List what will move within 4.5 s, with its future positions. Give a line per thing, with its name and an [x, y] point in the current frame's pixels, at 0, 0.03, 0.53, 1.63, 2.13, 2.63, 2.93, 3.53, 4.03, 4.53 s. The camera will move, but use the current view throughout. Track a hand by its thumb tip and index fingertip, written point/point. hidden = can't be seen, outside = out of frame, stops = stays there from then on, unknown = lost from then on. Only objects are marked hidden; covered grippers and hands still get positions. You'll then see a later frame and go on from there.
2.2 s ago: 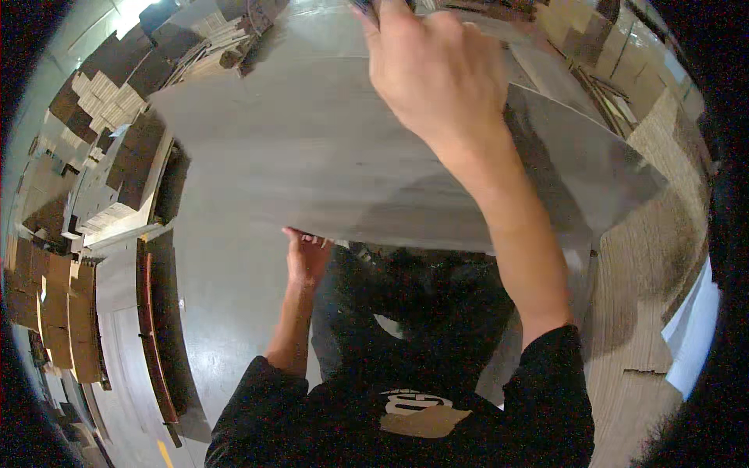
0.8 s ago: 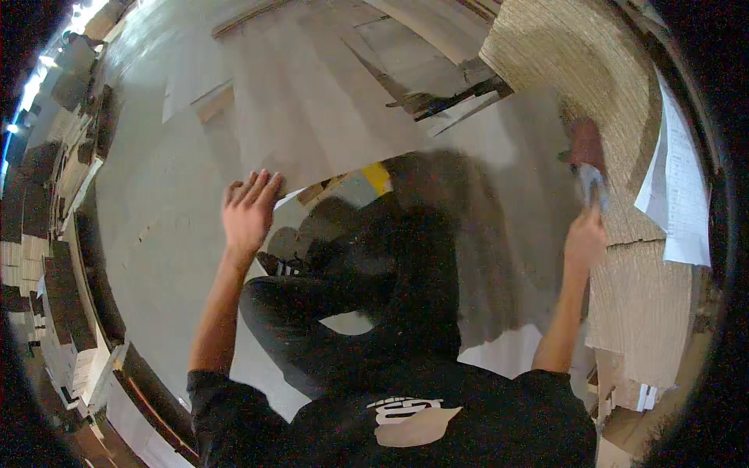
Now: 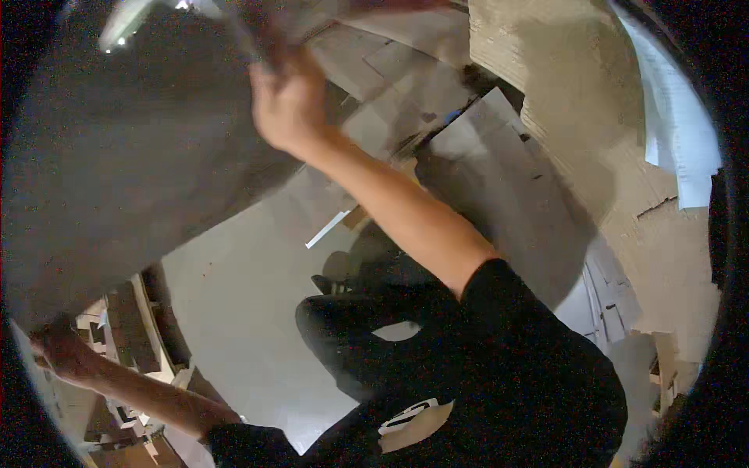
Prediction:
maroon sandpaper sheet with printed back: [267, 26] [232, 34] [71, 373] [205, 217] [389, 80] [606, 134] [590, 155] [489, 121] [262, 29] [113, 452]
thin grey wood-grain panel: [146, 146] [125, 174] [219, 231] [342, 251] [382, 194] [545, 212] [532, 207] [507, 195] stops
thin grey wood-grain panel: hidden hidden hidden hidden hidden [324, 118] [330, 121] [326, 171] [186, 216] [243, 255]
right hand: [224, 88]/[231, 50] [207, 103]/[210, 65] [89, 351]/[89, 316] [249, 210]/[240, 205] [473, 112]/[435, 79] [622, 184]/[621, 160] [591, 195]/[597, 185] [519, 161]/[519, 147] [259, 96]/[254, 91] [138, 408]/[127, 400]

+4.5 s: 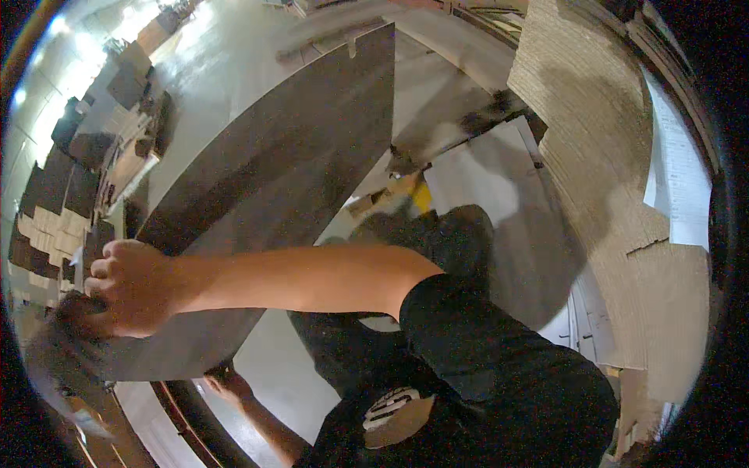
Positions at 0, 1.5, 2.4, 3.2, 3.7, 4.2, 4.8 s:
maroon sandpaper sheet with printed back: [64, 363] [251, 159] [260, 176] [172, 225] [148, 240] [459, 92] [615, 195]
thin grey wood-grain panel: [263, 205] [287, 258] [293, 272] [320, 239] [410, 208] [429, 172] [556, 255]
left hand: [208, 382]/[203, 367] [210, 360]/[208, 349] [213, 364]/[210, 353] [228, 368]/[226, 358] [214, 319]/[216, 308] [293, 185]/[288, 188] [501, 258]/[494, 215]
right hand: [109, 323]/[100, 310] [275, 180]/[268, 182] [285, 199]/[281, 212] [230, 254]/[216, 226] [250, 236]/[229, 206] [564, 177]/[540, 126] [636, 282]/[642, 250]

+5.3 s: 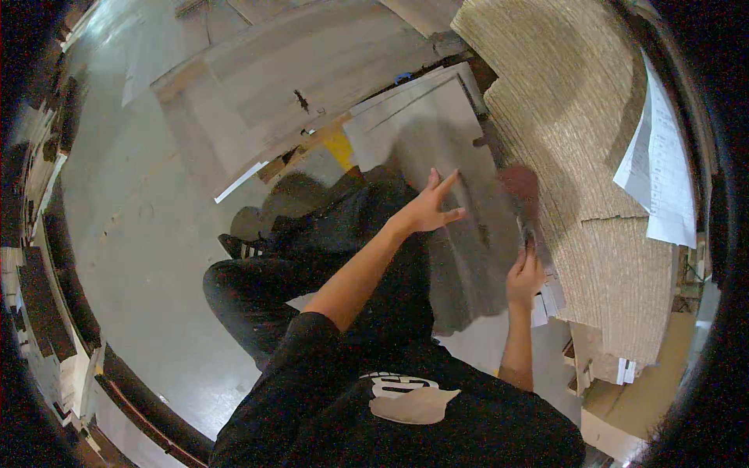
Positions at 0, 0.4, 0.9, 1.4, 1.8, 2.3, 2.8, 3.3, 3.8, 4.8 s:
maroon sandpaper sheet with printed back: [521, 197] [494, 215] [535, 210] hidden [672, 312] [672, 312] [672, 312] [672, 312] hidden hidden
thin grey wood-grain panel: [459, 211] [436, 202] [436, 224] [436, 224] [436, 224] [436, 224] [436, 224] [436, 224] hidden hidden
stack of thin grey wood-grain panels: [456, 199] [456, 199] [456, 199] [456, 199] [456, 199] [456, 199] [485, 275] [467, 251] [466, 256] [381, 188]
left hand: [460, 215]/[453, 173] [410, 225]/[400, 176] [354, 258]/[341, 149] [335, 367]/[330, 249] [298, 447]/[243, 357] [224, 399]/[192, 350] [170, 396]/[156, 359] [142, 384]/[131, 350] [122, 371]/[117, 341] [178, 243]/[184, 239]
right hand: [525, 255]/[532, 241] [504, 259]/[509, 247] [547, 261]/[557, 245] [686, 313]/[686, 303] [623, 278]/[645, 279] [475, 272]/[519, 242] [477, 260]/[513, 235] [488, 211]/[506, 203] [493, 223]/[499, 216] [486, 247]/[493, 233]

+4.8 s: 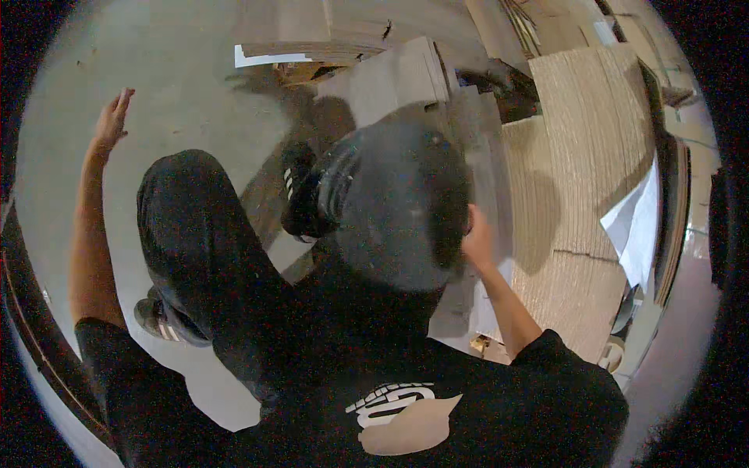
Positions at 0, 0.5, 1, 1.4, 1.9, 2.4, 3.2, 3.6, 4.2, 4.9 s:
stack of thin grey wood-grain panels: [415, 94] [423, 139] [375, 172] [356, 147] [380, 157] [388, 182] [418, 125] [412, 127] [395, 128] [397, 127]
left hand: [125, 90]/[131, 93] outside [327, 10]/outside outside outside [442, 72]/[457, 66] [461, 108]/[458, 108] [461, 104]/[457, 107] [433, 97]/[429, 101] [354, 125]/[388, 112]
right hand: [453, 222]/[462, 212] [438, 267]/[444, 257] [392, 276]/[404, 272] [399, 260]/[410, 258] [421, 244]/[435, 243] [409, 265]/[420, 256] [388, 256]/[401, 257] [367, 280]/[383, 267] [352, 280]/[363, 269] [343, 217]/[402, 175]

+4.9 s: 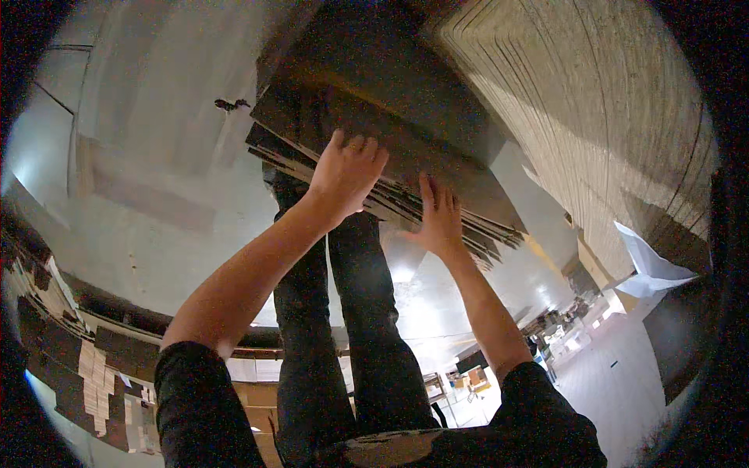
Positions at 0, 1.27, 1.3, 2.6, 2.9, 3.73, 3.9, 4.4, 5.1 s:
stack of thin grey wood-grain panels: [392, 175] [397, 161] [398, 160] [379, 180] [369, 180] [354, 185] [359, 186] [363, 193] [369, 190]
left hand: [364, 194]/[376, 156] [379, 159]/[384, 147] [380, 157]/[384, 144] [349, 178]/[359, 169] [350, 186]/[365, 171] [304, 181]/[338, 157] [308, 179]/[345, 154] [301, 193]/[345, 160] [302, 144]/[296, 117]
right hand: [400, 231]/[421, 176] [419, 215]/[424, 169] [418, 215]/[424, 168] [418, 223]/[417, 182] [478, 204]/[483, 199] [472, 233]/[475, 239] [476, 239]/[477, 236] [473, 238]/[474, 242] [474, 224]/[477, 229]

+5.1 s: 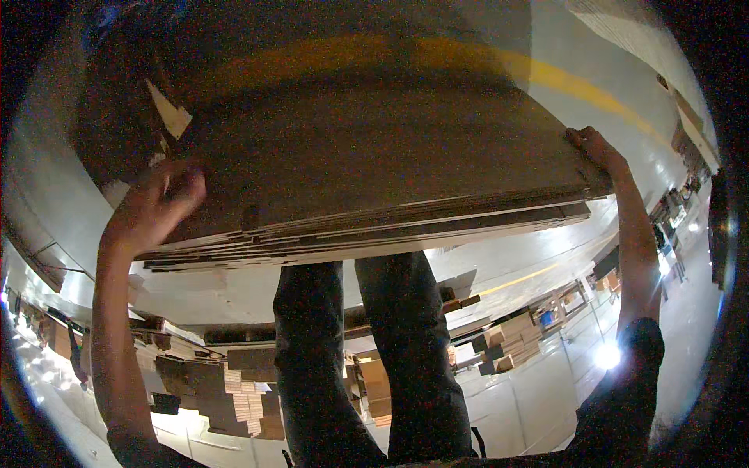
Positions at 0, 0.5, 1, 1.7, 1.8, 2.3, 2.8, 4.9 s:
stack of thin grey wood-grain panels: [369, 170] [374, 167] [378, 167] [380, 167] [379, 168] [380, 172] [379, 168] [411, 168]
left hand: [205, 205]/[195, 165] [217, 152]/[197, 133] [222, 149]/[206, 132] [226, 167]/[208, 148] [227, 169]/[208, 153] [225, 180]/[206, 164] [237, 221]/[209, 210] [247, 168]/[256, 168]
right hand: [568, 137]/[574, 138] [562, 145]/[569, 143] [556, 145]/[559, 148] [551, 153]/[555, 142] [551, 152]/[555, 140] [558, 146]/[562, 139] [549, 142]/[547, 143] [588, 102]/[580, 115]

